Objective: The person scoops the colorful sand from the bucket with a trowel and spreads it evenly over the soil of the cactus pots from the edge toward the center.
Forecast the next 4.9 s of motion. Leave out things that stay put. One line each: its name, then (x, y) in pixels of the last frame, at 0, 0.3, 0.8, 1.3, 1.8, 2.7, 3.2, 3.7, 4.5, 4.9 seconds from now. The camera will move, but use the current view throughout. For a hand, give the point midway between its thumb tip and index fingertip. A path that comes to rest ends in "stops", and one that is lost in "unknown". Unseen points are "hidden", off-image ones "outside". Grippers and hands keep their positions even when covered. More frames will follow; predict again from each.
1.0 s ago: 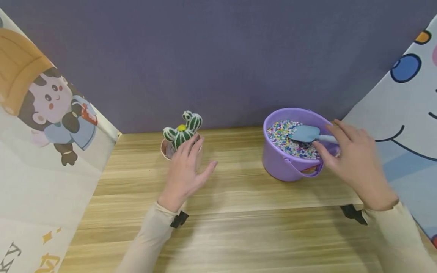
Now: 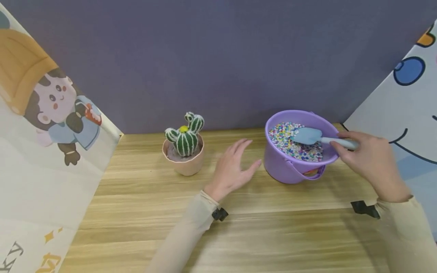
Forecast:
light blue trowel: (323, 140) (323, 140) (324, 141) (330, 143) (332, 145) (312, 143) (313, 141) stops
left hand: (258, 150) (267, 152) (277, 146) (280, 144) (279, 144) (278, 144) (279, 145) (278, 144) (274, 146) (267, 150)
right hand: (340, 140) (338, 143) (336, 144) (343, 144) (350, 147) (321, 143) (326, 142) (331, 143) stops

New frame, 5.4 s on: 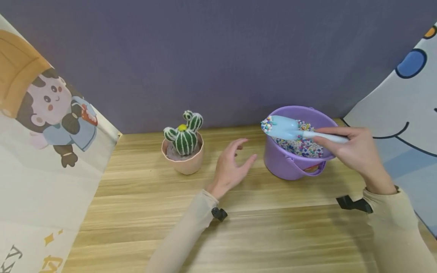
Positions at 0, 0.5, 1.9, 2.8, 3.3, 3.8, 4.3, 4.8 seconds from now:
light blue trowel: (303, 133) (293, 134) (251, 141) (232, 145) (224, 140) (220, 138) stops
left hand: (255, 148) (241, 151) (193, 156) (172, 148) stops
right hand: (319, 136) (309, 138) (265, 143) (241, 146) (231, 140) (227, 137) stops

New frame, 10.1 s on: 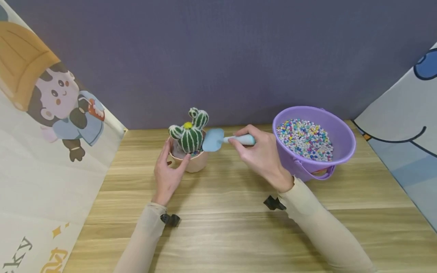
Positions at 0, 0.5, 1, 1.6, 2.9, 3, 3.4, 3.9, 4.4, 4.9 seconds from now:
light blue trowel: (227, 140) (229, 140) (235, 140) (251, 140) (301, 137) (305, 136) (319, 136) (324, 142) (330, 145) (357, 144)
left hand: (180, 147) (180, 147) (177, 149) (189, 154) (244, 158) (248, 158) (264, 157) (276, 154) (284, 145) (289, 145)
right hand: (235, 138) (239, 139) (248, 138) (267, 138) (324, 137) (329, 136) (345, 136) (347, 141) (353, 143) (383, 138)

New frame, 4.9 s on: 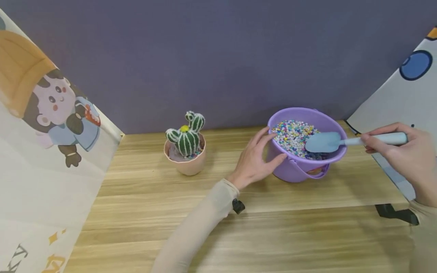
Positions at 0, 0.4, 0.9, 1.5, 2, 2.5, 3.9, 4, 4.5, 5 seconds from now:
light blue trowel: (349, 142) (346, 141) (319, 141) (319, 140) (323, 139) (327, 138) (321, 135) (319, 135) (310, 135) (299, 136)
left hand: (284, 145) (284, 145) (284, 145) (284, 145) (284, 145) (284, 145) (272, 152) (270, 153) (262, 155) (253, 157)
right hand: (372, 136) (369, 134) (340, 138) (341, 138) (348, 138) (355, 138) (350, 134) (348, 134) (338, 133) (328, 135)

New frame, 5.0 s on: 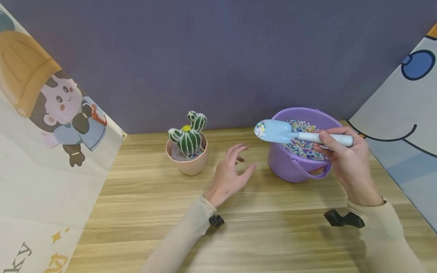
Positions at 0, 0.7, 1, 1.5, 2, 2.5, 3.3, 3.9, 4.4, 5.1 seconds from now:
light blue trowel: (300, 135) (283, 138) (276, 139) (264, 142) (251, 149) (237, 149) (227, 147) (224, 146) stops
left hand: (254, 156) (239, 156) (233, 156) (218, 155) (206, 155) (186, 154) (181, 153) (185, 154) (184, 151) (183, 151)
right hand: (329, 134) (310, 136) (301, 137) (286, 140) (272, 147) (254, 148) (240, 145) (233, 144) stops

